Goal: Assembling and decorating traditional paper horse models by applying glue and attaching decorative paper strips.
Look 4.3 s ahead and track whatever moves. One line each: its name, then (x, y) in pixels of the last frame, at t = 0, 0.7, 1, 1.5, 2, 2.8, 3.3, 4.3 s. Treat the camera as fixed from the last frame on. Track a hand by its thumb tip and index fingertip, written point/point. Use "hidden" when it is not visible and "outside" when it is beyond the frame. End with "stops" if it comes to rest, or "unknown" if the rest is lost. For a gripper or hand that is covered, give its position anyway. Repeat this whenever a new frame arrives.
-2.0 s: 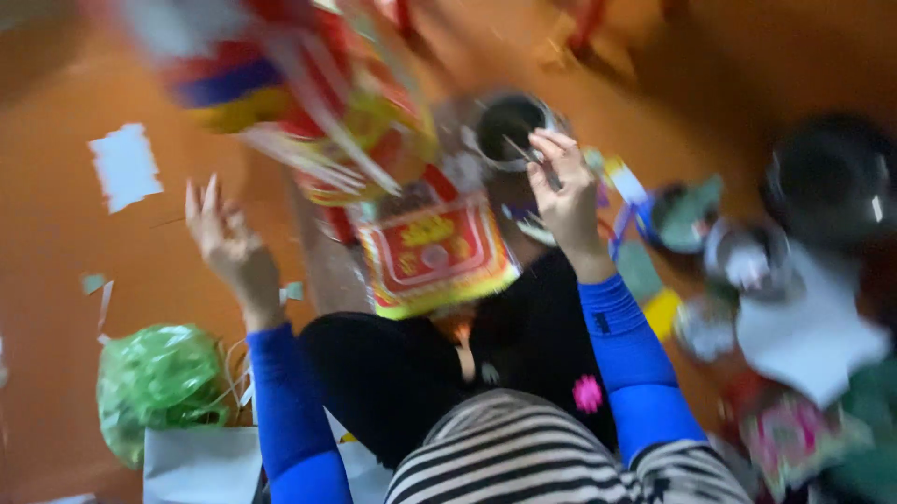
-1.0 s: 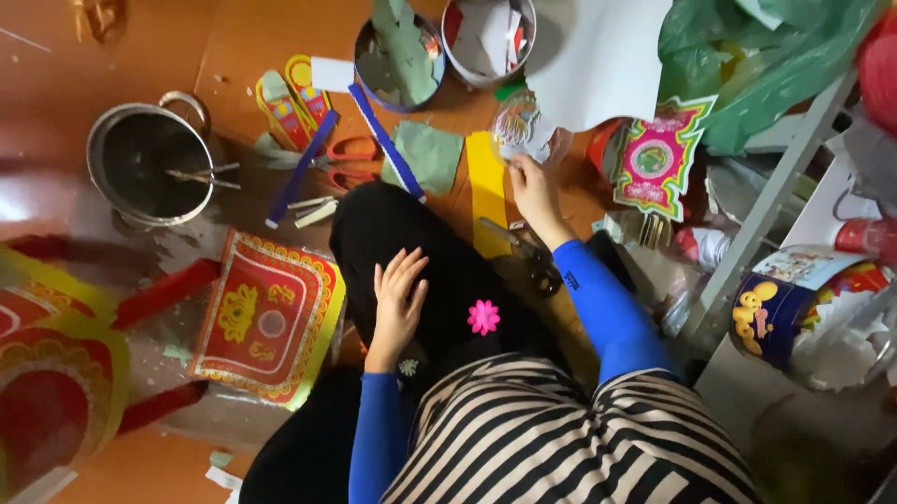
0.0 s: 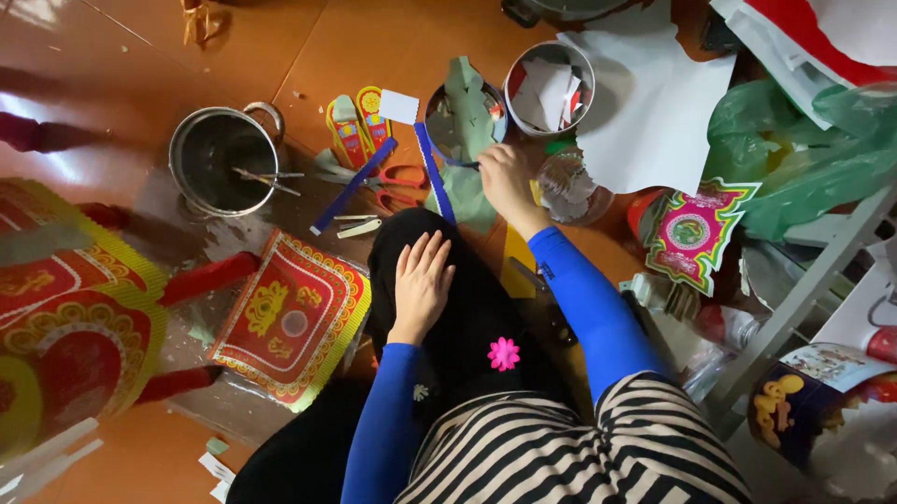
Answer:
green paper scrap: (469, 106) (441, 106) (449, 117) (451, 124) stops
left hand: (456, 266)/(451, 240) (441, 263)/(444, 238) (441, 263)/(444, 240) (442, 262)/(444, 237) (442, 263)/(443, 238) (442, 264)/(441, 239) (441, 261)/(440, 237) (387, 296)/(392, 284)
right hand: (478, 167)/(475, 157) (452, 144)/(447, 137) (483, 120)/(479, 106) (479, 134)/(472, 125) (489, 111)/(488, 121) (483, 115)/(485, 104) (478, 111)/(480, 122) (390, 302)/(390, 302)

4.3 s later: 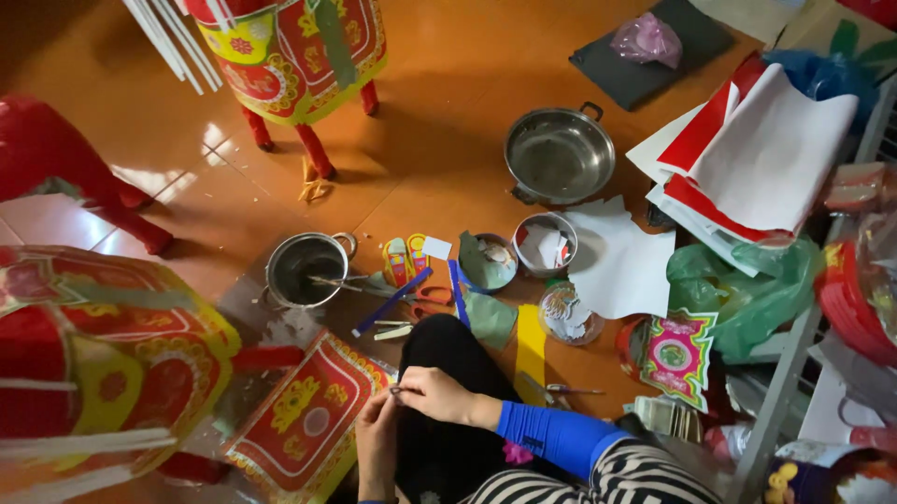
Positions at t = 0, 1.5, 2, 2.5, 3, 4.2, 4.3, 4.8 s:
paper eye cutout: (395, 391) (358, 473) (365, 451) (367, 456) (356, 452) outside outside outside
paper eye cutout: hidden (492, 272) (501, 267) (482, 291) hidden outside outside outside
left hand: (394, 399)/(399, 389) (350, 474)/(354, 467) (361, 447)/(358, 443) (362, 451)/(359, 447) (350, 449)/(350, 444) outside outside outside
right hand: (400, 395)/(399, 396) (489, 272)/(487, 277) (493, 268)/(490, 279) (473, 277)/(475, 272) (497, 332)/(491, 326) outside outside outside

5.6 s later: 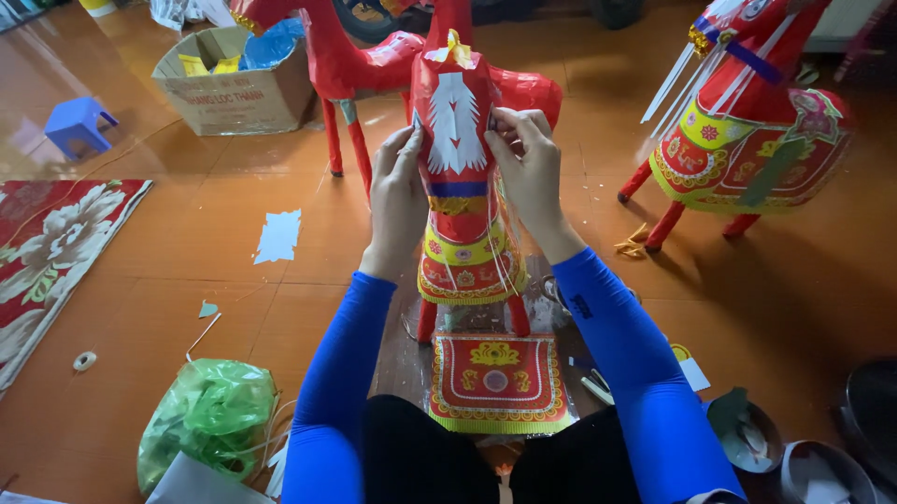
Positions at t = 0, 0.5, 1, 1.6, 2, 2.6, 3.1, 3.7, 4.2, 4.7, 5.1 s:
paper eye cutout: (491, 123) (368, 113) stops
left hand: (412, 159)/(422, 129) (392, 202)/(400, 181) (495, 385)/(498, 379) (522, 422)/(516, 418) (574, 429)/(596, 411) (595, 503)/(620, 479) (598, 503)/(621, 476) (601, 497)/(625, 471) (596, 501)/(619, 476) stops
right hand: (488, 134)/(494, 110) (539, 208)/(546, 198) (530, 381)/(531, 397) (546, 424)/(554, 440) outside outside outside outside outside outside outside

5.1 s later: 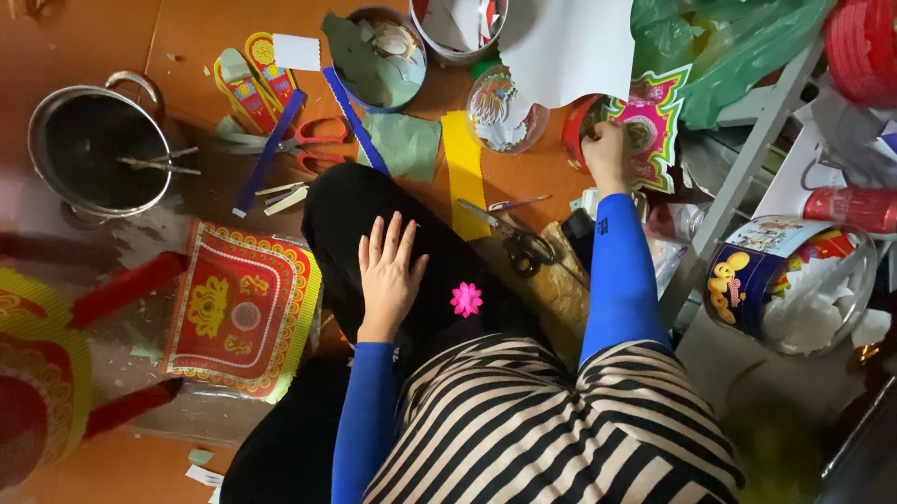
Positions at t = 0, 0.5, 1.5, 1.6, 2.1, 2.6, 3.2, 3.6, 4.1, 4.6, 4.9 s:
small yellow paper flower: hidden hidden (442, 202) (387, 247) (284, 321) (263, 324) (238, 329) (221, 332) (139, 379) stops
small yellow paper flower: hidden hidden hidden hidden (281, 274) (108, 173) (107, 177) (87, 239) (97, 422) (132, 415) (98, 428)
left hand: (428, 257)/(415, 221) (429, 258)/(415, 222) (419, 255)/(406, 235) (399, 256)/(380, 238) (278, 321)/(275, 315) (284, 326)/(281, 325) (289, 318)/(284, 316) (229, 331)/(223, 327) (148, 379)/(135, 362) (147, 399)/(139, 378) (150, 393)/(142, 376)
right hand: (585, 137)/(588, 133) (595, 130)/(600, 124) (446, 198)/(447, 189) (394, 245)/(392, 243) (294, 268)/(278, 269) (107, 169)/(95, 169) (108, 176)/(103, 180) (91, 237)/(80, 226) (126, 414)/(100, 434) (149, 409)/(139, 429) (108, 414)/(98, 427)

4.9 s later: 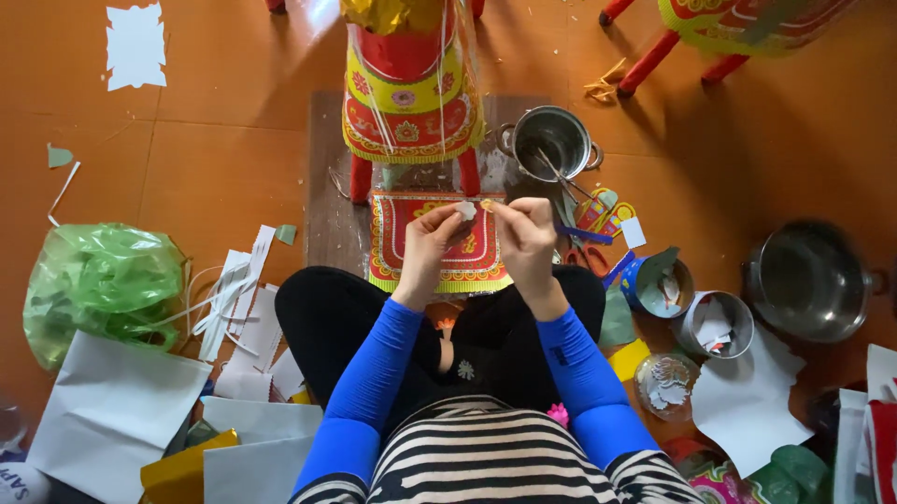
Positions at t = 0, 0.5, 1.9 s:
small yellow paper flower: (486, 204) (469, 210) hidden
left hand: (460, 216)/(462, 206) (464, 211)/(462, 205) (391, 20)/outside
right hand: (498, 209)/(489, 205) (474, 221)/(467, 215) outside

